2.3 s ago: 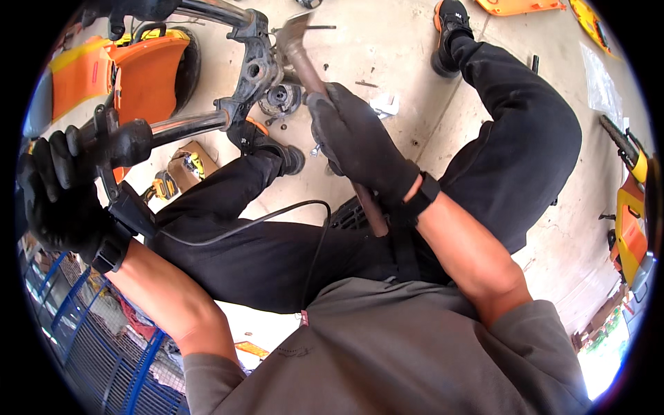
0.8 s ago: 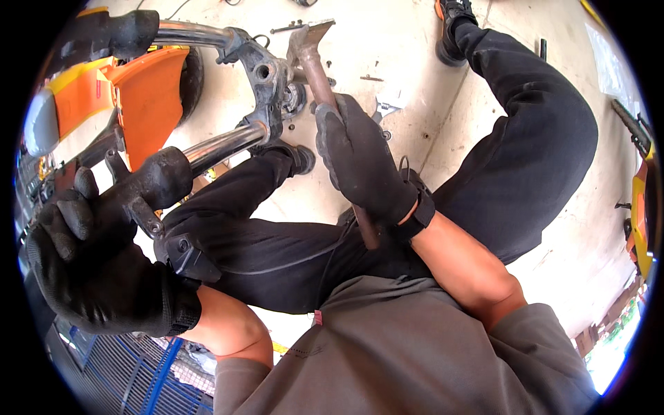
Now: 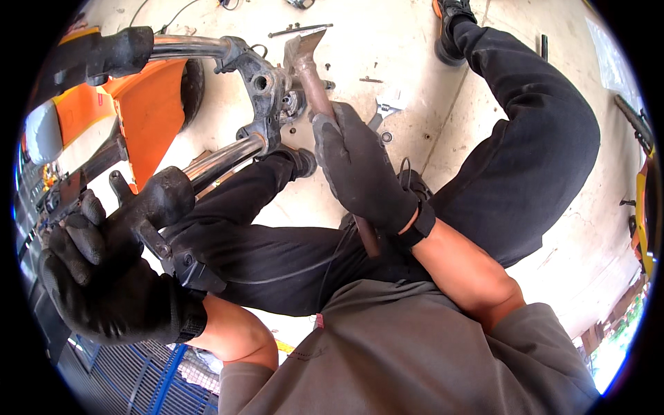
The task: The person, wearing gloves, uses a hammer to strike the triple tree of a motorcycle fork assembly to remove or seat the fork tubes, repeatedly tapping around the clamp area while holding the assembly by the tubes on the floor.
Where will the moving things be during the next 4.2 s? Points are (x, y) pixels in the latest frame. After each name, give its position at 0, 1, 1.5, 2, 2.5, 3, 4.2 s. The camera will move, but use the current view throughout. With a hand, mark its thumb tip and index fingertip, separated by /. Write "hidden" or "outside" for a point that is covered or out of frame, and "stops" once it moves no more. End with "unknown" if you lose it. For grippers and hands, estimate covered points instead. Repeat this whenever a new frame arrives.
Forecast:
motorcycle front fork assembly: (264, 101) (260, 102) (263, 102) (260, 106) (254, 111) (256, 110) (267, 100)
left hand: (66, 277)/(55, 231) (64, 276)/(52, 232) (67, 280)/(65, 236) (88, 225)/(71, 213) (79, 263)/(78, 236) (74, 248)/(74, 231) (62, 283)/(75, 247)

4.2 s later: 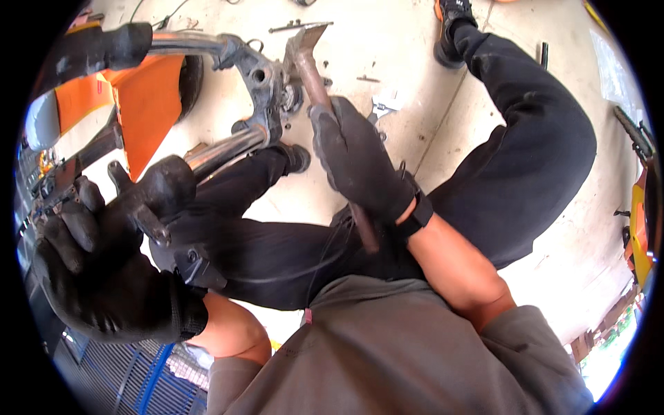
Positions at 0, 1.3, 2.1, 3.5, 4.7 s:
hammer with brown handle: (317, 93) (316, 93) (311, 95) (387, 77) (413, 89)
motorcycle front fork assembly: (261, 93) (262, 94) (261, 94) (222, 106) (178, 143)
left hand: (53, 266)/(68, 230) (58, 266)/(69, 220) (51, 256)/(69, 228) (45, 239)/(52, 214) (33, 248)/(41, 253)
right hand: (319, 115)/(318, 125) (316, 117)/(320, 123) (315, 114)/(318, 122) (377, 80)/(356, 85) (400, 95)/(389, 94)

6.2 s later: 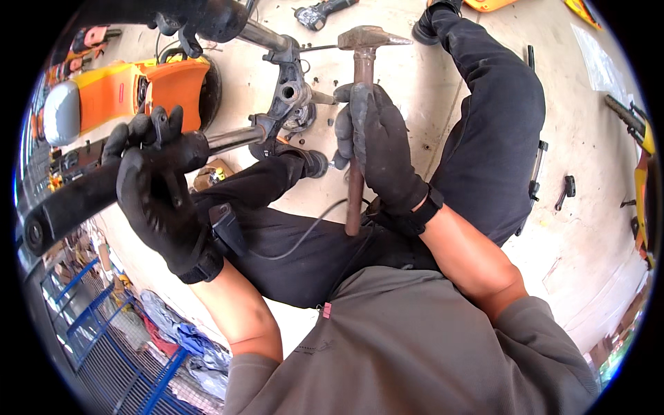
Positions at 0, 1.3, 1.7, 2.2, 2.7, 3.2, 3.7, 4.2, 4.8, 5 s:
hammer with brown handle: (363, 81) (325, 96) (330, 92) (326, 94) (319, 94) (323, 93) (316, 99) (320, 95) (323, 91) (325, 91)
motorcycle front fork assembly: (282, 106) (271, 105) (276, 100) (272, 102) (273, 101) (272, 102) (269, 103) (279, 90) (288, 81) (290, 82)
left hand: (132, 161)/(135, 120) (122, 171)/(141, 134) (120, 169)/(139, 136) (118, 166)/(135, 136) (119, 168)/(135, 141) (118, 170)/(133, 144) (118, 168)/(133, 145) (139, 150)/(153, 121) (185, 135)/(168, 116) (171, 135)/(170, 116)
right hand: (355, 91)/(337, 99) (332, 99)/(316, 121) (332, 99)/(315, 121) (327, 103)/(311, 124) (326, 102)/(315, 122) (327, 99)/(313, 121) (325, 103)/(309, 124) (325, 103)/(309, 121) (329, 101)/(312, 117) (332, 100)/(314, 116)

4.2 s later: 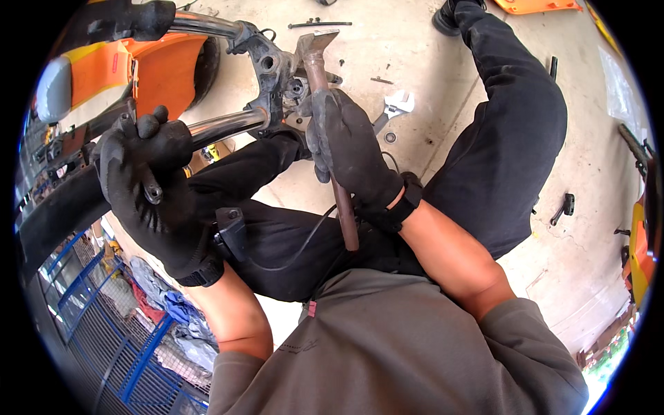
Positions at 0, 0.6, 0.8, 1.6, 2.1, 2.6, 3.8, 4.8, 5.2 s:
hammer with brown handle: (319, 85) (322, 81) (325, 81) (332, 78) (328, 79) (351, 79) (387, 76) (371, 78) (351, 81)
motorcycle front fork assembly: (269, 81) (278, 76) (281, 76) (281, 74) (280, 72) (246, 84) (235, 89) (211, 65) (216, 72)
left hand: (110, 162)/(125, 122) (153, 150)/(136, 122) (138, 150)/(140, 119) (145, 152)/(141, 122) (132, 154)/(143, 117) (175, 147)/(159, 119) (135, 103)/(142, 84) (160, 48)/(154, 27) (160, 59)/(165, 33)
right hand: (323, 96)/(304, 113) (328, 94)/(307, 110) (332, 93)/(310, 108) (334, 87)/(311, 107) (335, 89)/(310, 109) (326, 95)/(331, 82) (297, 31)/(296, 10) (358, 86)/(358, 65) (319, 104)/(334, 47)

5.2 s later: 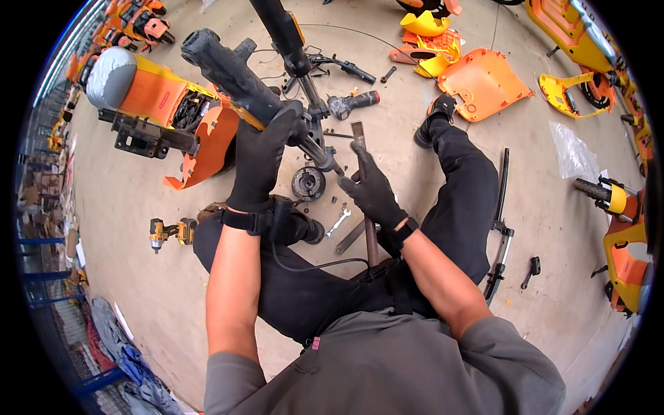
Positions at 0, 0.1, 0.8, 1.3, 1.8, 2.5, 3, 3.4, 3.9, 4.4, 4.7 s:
hammer with brown handle: (363, 171) (356, 164) (351, 168) (352, 168) (342, 159) (344, 157) (346, 157) (348, 157) (353, 162) (351, 160) (348, 166)
motorcycle front fork assembly: (311, 137) (314, 137) (316, 131) (322, 132) (318, 126) (318, 123) (325, 120) (330, 120) (334, 128) (333, 122) (329, 127)
left hand: (288, 114)/(287, 101) (294, 115)/(292, 102) (296, 112)/(293, 97) (304, 114)/(297, 105) (297, 89)/(284, 88) (290, 124)/(296, 89) (318, 113)/(301, 91) (324, 117)/(305, 94) (340, 121)/(317, 80) (303, 103)/(309, 76) (297, 114)/(306, 89)
right hand: (342, 183)/(355, 148) (334, 182)/(346, 148) (327, 173)/(335, 157) (330, 171)/(348, 144) (310, 163)/(329, 146) (315, 161)/(337, 141) (319, 157)/(339, 146) (320, 159)/(347, 137) (324, 165)/(345, 148) (324, 164)/(341, 149) (322, 169)/(340, 145)

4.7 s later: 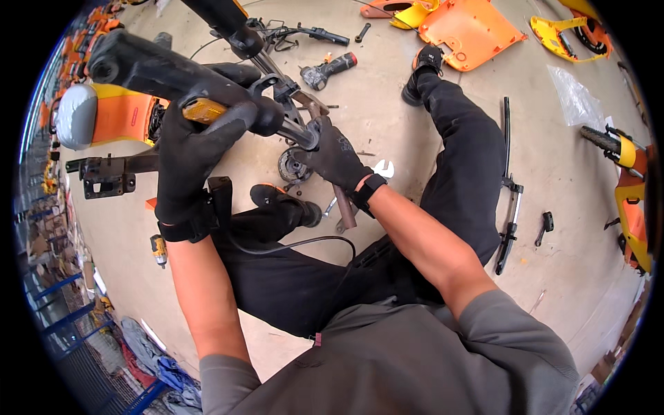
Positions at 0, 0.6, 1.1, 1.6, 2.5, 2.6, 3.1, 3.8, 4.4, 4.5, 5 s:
hammer with brown handle: (328, 145) (337, 146) (307, 143) (308, 141) (314, 141) (313, 140) (319, 140) (313, 143) stops
motorcycle front fork assembly: (290, 112) (291, 123) (275, 132) (274, 141) stops
left hand: (235, 117)/(242, 83) (179, 183)/(177, 143) (160, 177)/(155, 150) (160, 230)/(169, 191) (150, 233)/(165, 200) (150, 235)/(164, 203) (159, 238)/(171, 210) (157, 218)/(169, 200) (154, 218)/(165, 204) stops
right hand: (299, 154)/(315, 123) (331, 150)/(328, 149) (309, 149)/(306, 145) (307, 153)/(310, 148) (311, 152)/(315, 151) (312, 151)/(315, 149) (317, 147)/(318, 149) (315, 151)/(313, 147) stops

